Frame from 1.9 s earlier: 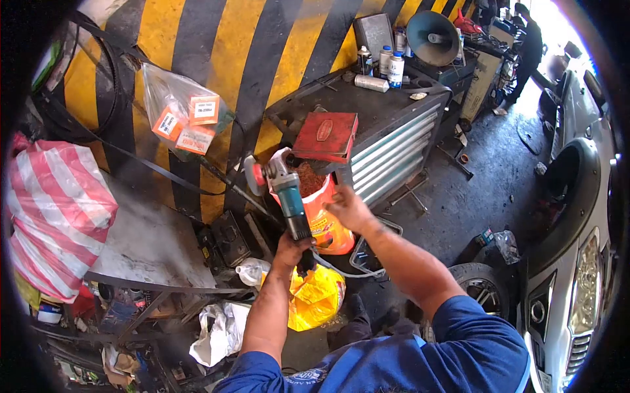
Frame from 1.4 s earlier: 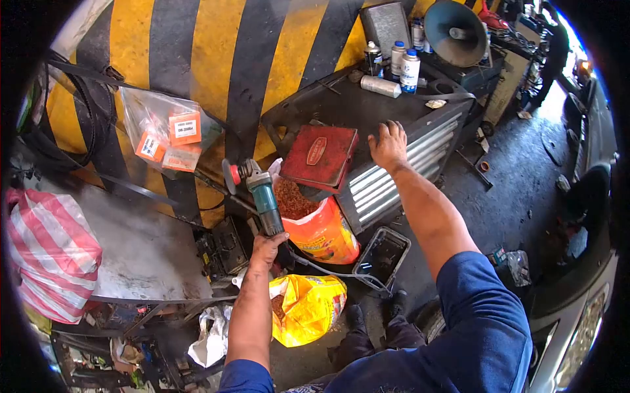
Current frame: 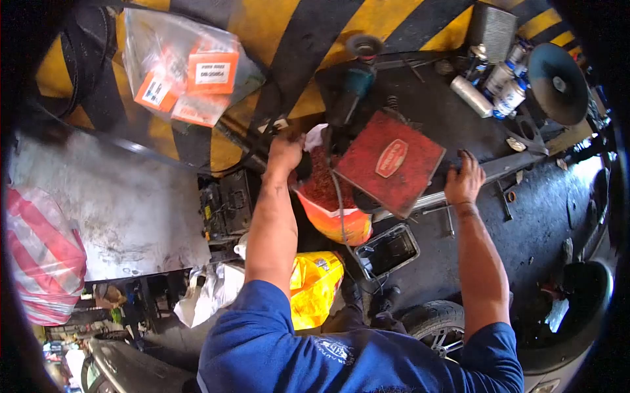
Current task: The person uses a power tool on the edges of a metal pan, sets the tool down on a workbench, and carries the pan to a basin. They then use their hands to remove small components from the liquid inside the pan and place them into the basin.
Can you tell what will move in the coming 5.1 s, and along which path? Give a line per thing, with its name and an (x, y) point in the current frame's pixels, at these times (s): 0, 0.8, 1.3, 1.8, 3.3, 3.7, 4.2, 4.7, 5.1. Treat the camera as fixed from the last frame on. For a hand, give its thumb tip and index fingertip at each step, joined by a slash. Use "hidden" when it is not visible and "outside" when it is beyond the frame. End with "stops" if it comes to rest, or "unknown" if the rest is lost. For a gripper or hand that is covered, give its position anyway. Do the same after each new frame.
rectangular metal oil pan with tube: (387, 252) (387, 252) (387, 252) (387, 252) (414, 266) (466, 292) (449, 322) (330, 354) (236, 359)
red and black sandpaper scrap: hidden hidden (292, 216) hidden (374, 307) (360, 331) (318, 350) outside outside
left hand: (305, 134)/(297, 129) (281, 153)/(278, 155) (294, 194)/(293, 202) unknown

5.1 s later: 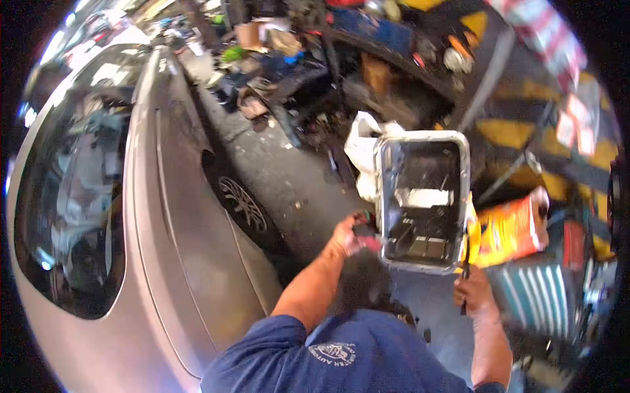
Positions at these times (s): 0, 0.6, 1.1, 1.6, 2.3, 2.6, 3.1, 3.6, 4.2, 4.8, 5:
rectangular metal oil pan with tube: (422, 200) (285, 157) (249, 103) (221, 75) (202, 67) (202, 69) (208, 68) (207, 59) (194, 56) (185, 51) (184, 51)
red and black sandpaper scrap: (366, 237) (272, 207) (241, 140) (207, 101) (175, 87) (168, 79) (192, 87) (193, 82) (185, 73) (178, 65) (179, 64)
left hand: (355, 216)/(366, 215) (276, 185)/(278, 189) (238, 126)/(239, 127) (205, 88)/(205, 92) (173, 78)/(174, 81) (166, 71)/(166, 73) (191, 81)/(191, 84) (193, 74)/(197, 77) (185, 64)/(188, 65) (176, 58)/(180, 59) (176, 58)/(180, 59)
right hand: (455, 282)/(456, 266) (330, 163)/(330, 161) (289, 81)/(291, 81) (237, 51)/(241, 57) (205, 43)/(210, 47) (202, 49)/(208, 51) (210, 54)/(216, 56) (209, 44)/(214, 46) (197, 41)/(200, 44) (188, 38)/(190, 40) (186, 38)/(189, 38)

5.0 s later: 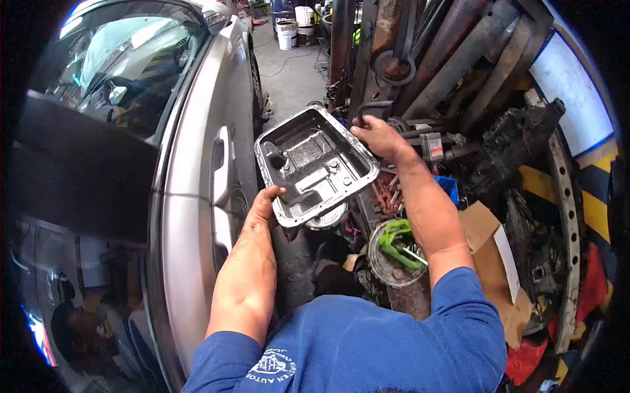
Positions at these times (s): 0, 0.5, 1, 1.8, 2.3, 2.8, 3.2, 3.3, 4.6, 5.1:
rectangular metal oil pan with tube: (316, 165) (291, 115) (293, 105) (301, 93) (298, 85) (302, 69) (302, 69) (301, 69) (301, 46) (297, 27)
red and black sandpaper scrap: (290, 232) (288, 172) (287, 137) (298, 117) (297, 103) (303, 90) (298, 84) (298, 84) (293, 56) (286, 37)
left hand: (281, 189)/(292, 188) (271, 130)/(282, 133) (280, 116)/(290, 122) (293, 100)/(302, 104) (294, 91)/(297, 94) (298, 76)/(305, 79) (296, 73)/(300, 77) (295, 73)/(298, 76) (294, 48)/(297, 51) (289, 30)/(291, 32)
right hand: (353, 126)/(355, 124) (350, 46)/(367, 22) (353, 45)/(372, 26) (362, 50)/(382, 30) (382, 85)/(390, 58) (379, 77)/(393, 61) (379, 79)/(386, 64) (377, 78)/(385, 64) (347, 92)/(353, 98) (337, 64)/(343, 70)

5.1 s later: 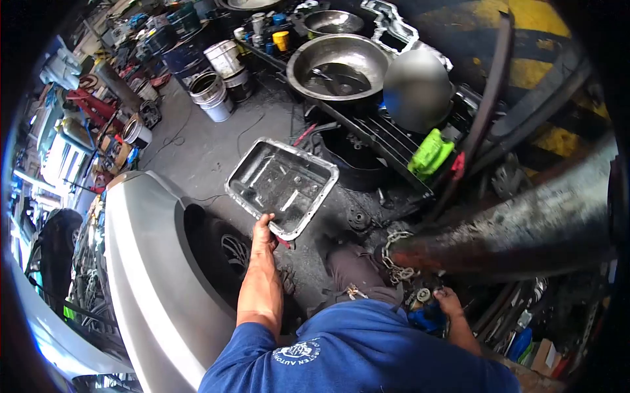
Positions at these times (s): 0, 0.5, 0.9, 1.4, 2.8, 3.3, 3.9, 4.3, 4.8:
rectangular metal oil pan with tube: (282, 188) (269, 112) (273, 88) (290, 76) stops
red and black sandpaper scrap: (283, 242) hidden hidden hidden (259, 89) (259, 87) (257, 87) (253, 81) (304, 56)
small black scoop cup: hidden (340, 87) (340, 87) (340, 87) (333, 94) (331, 98) (338, 72) (332, 43) (318, 36)
left hand: (272, 214)/(278, 212) (249, 131)/(254, 129) (252, 96)/(255, 97) (268, 78)/(269, 79) (271, 77)/(272, 79) (271, 76)/(271, 77) (267, 74)/(269, 78) (260, 69)/(260, 72) (317, 41)/(314, 46)
right hand: (434, 296)/(440, 293) (379, 255)/(383, 256) (352, 141)/(361, 144) (323, 94)/(333, 93) (335, 96)/(339, 100) (330, 98)/(331, 102) (340, 73)/(342, 75) (338, 49)/(338, 48) (326, 42)/(326, 39)

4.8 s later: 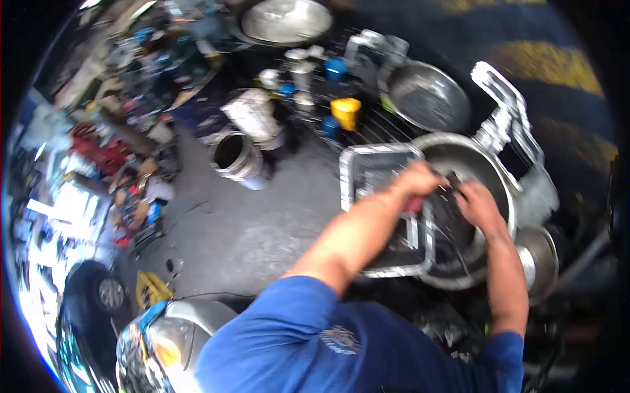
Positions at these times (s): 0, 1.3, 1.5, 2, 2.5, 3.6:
red and black sandpaper scrap: (414, 203) (346, 246) (335, 252) (335, 251) (335, 250) (344, 249)
small black scoop cup: (450, 184) (434, 243) (435, 236) (453, 214) (427, 196) hidden
left hand: (442, 183)/(429, 177) (350, 227)/(348, 225) (352, 227)/(348, 225) (351, 226)/(348, 224) (354, 224)/(353, 224) (363, 217)/(362, 221)
right hand: (459, 197)/(459, 190) (437, 242)/(437, 244) (438, 238)/(438, 240) (459, 221)/(458, 219) (443, 201)/(440, 196) (448, 235)/(447, 239)

